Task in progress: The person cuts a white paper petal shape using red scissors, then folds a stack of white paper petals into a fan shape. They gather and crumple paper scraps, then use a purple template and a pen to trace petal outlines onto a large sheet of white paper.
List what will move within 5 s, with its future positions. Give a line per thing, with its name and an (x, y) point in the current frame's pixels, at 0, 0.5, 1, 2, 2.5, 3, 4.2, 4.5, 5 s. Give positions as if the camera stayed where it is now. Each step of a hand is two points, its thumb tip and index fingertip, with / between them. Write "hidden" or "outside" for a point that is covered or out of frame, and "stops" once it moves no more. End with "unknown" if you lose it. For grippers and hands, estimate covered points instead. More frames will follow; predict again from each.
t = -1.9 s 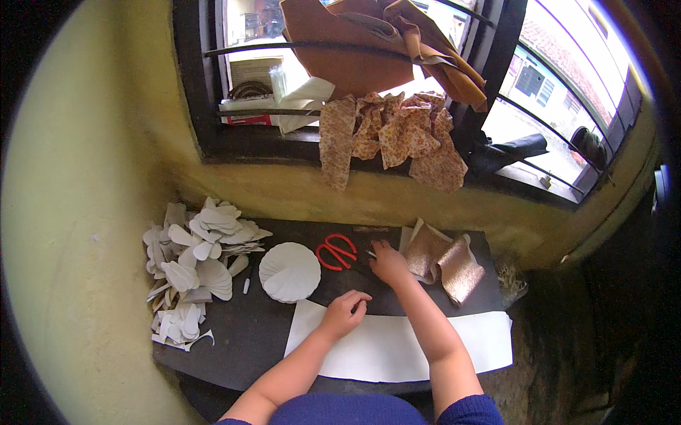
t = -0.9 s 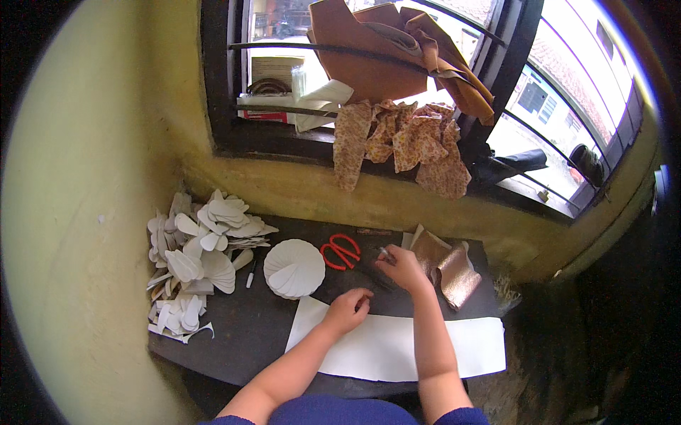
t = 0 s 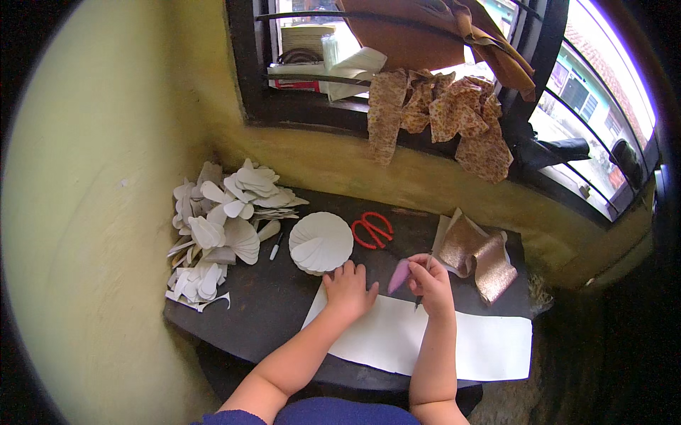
purple petal template: (398, 276) (390, 282) (382, 287) (421, 250) (425, 246) (416, 248) (410, 249) stops
clear pen with black tip: (421, 290) (414, 291) (410, 281) (420, 282) (422, 282) (414, 283) stops
left hand: (374, 288)/(360, 274) (370, 271)/(363, 262) (384, 271)/(382, 272) (406, 309)/(394, 278) (373, 334)/(362, 296) (347, 343)/(335, 307) (359, 315)/(339, 279) unknown
right hand: (412, 263)/(410, 260) (399, 268)/(396, 265) (392, 272)/(390, 271) (421, 252)/(423, 246) (426, 249)/(426, 243) (417, 250)/(417, 246) (411, 250)/(410, 246) stops

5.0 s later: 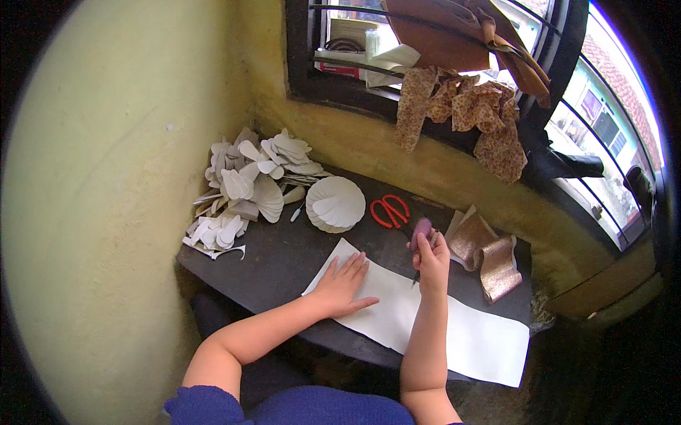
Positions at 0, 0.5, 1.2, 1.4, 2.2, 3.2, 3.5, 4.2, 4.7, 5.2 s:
purple petal template: (420, 232) (422, 232) (419, 233) (420, 232) (407, 234) (362, 257) (341, 288) (315, 285) (315, 288) (318, 280)
clear pen with black tip: (422, 261) (424, 263) (424, 259) (425, 260) (420, 245) (377, 258) (354, 284) (324, 277) (322, 281) (327, 274)
left hand: (369, 288)/(354, 250) (363, 276)/(343, 244) (358, 290)/(349, 255) (331, 272)/(316, 241) (314, 289)/(294, 257) (317, 293)/(307, 291) (316, 290)/(307, 287) (299, 293)/(296, 285) stops
right hand: (421, 234)/(420, 231) (419, 235)/(419, 235) (418, 234)/(417, 235) (417, 235)/(416, 235) (407, 236)/(408, 239) (366, 261)/(371, 258) (347, 289)/(352, 285) (316, 288)/(318, 278) (317, 291)/(318, 277) (321, 285)/(321, 267)

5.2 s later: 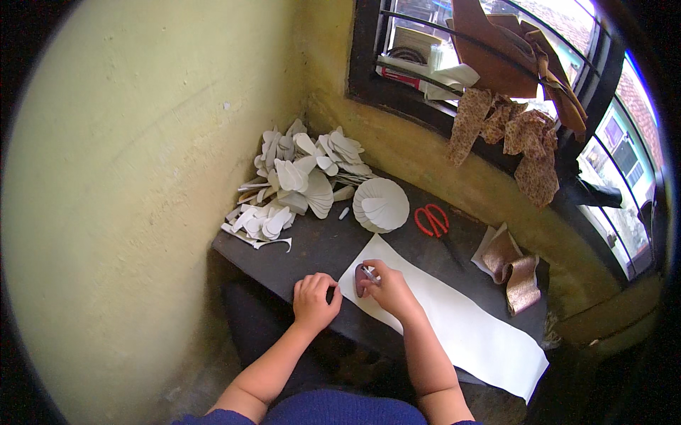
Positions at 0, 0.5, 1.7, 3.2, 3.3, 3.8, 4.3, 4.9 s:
clear pen with black tip: (370, 274) (363, 270) (373, 277) (370, 278) (370, 277) (370, 277) (370, 278) (401, 260)
left hand: (336, 288)/(333, 286) (339, 287)/(337, 281) (340, 294)/(349, 271) (343, 294)/(349, 272) (343, 294)/(349, 272) (343, 295)/(349, 270) (343, 295)/(350, 272) (350, 288)/(349, 276)
right hand: (363, 284)/(364, 266) (360, 283)/(363, 268) (360, 291)/(366, 272) (356, 291)/(362, 271) (356, 291)/(362, 271) (356, 291)/(362, 271) (356, 291)/(362, 274) (419, 244)/(390, 247)

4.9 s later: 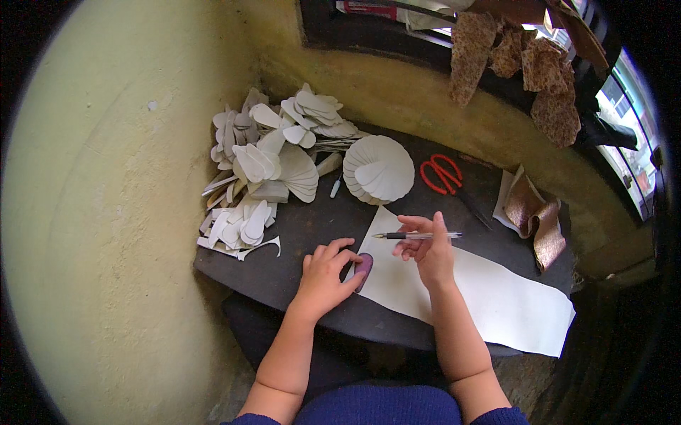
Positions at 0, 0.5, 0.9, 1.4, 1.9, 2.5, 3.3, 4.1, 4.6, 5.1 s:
clear pen with black tip: (417, 236) (401, 236) (399, 238) (398, 241) (398, 243) (400, 246) (396, 252) (386, 262) (384, 265) (380, 265)
right hand: (436, 213)/(401, 221) (374, 243)/(377, 238) (375, 246)/(380, 245) (373, 248)/(380, 247) (374, 250)/(380, 247) (379, 255)/(384, 252) (378, 263)/(383, 259) (371, 270)/(375, 267) (368, 275)/(372, 270) (366, 277)/(372, 272)

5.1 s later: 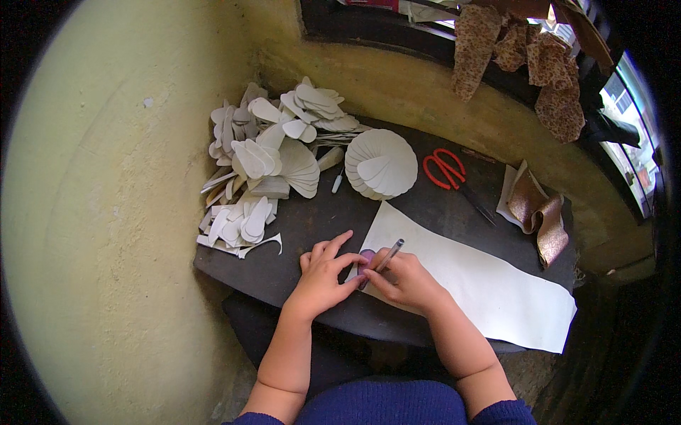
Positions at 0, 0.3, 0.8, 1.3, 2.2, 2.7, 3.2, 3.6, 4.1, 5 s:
clear pen with black tip: (383, 261) (396, 247) (395, 248) (380, 265) (382, 263) (379, 268) (389, 254) (398, 243) (393, 248) (379, 273)
right hand: (368, 274)/(374, 269) (378, 258)/(383, 255) (375, 262)/(381, 258) (364, 283)/(368, 274) (366, 279)/(371, 273) (362, 287)/(368, 277) (372, 266)/(378, 261) (378, 255)/(386, 250) (376, 260)/(382, 257) (361, 290)/(368, 284)

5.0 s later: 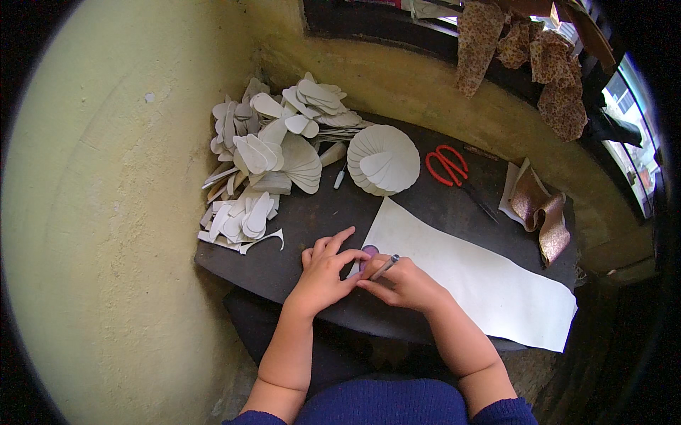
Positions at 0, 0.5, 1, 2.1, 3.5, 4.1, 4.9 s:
clear pen with black tip: (381, 270) (384, 270) (383, 271) (396, 294) (398, 300) stops
right hand: (363, 287)/(371, 281) (365, 286)/(371, 281) (365, 287)/(371, 281) (372, 298)/(378, 287) stops

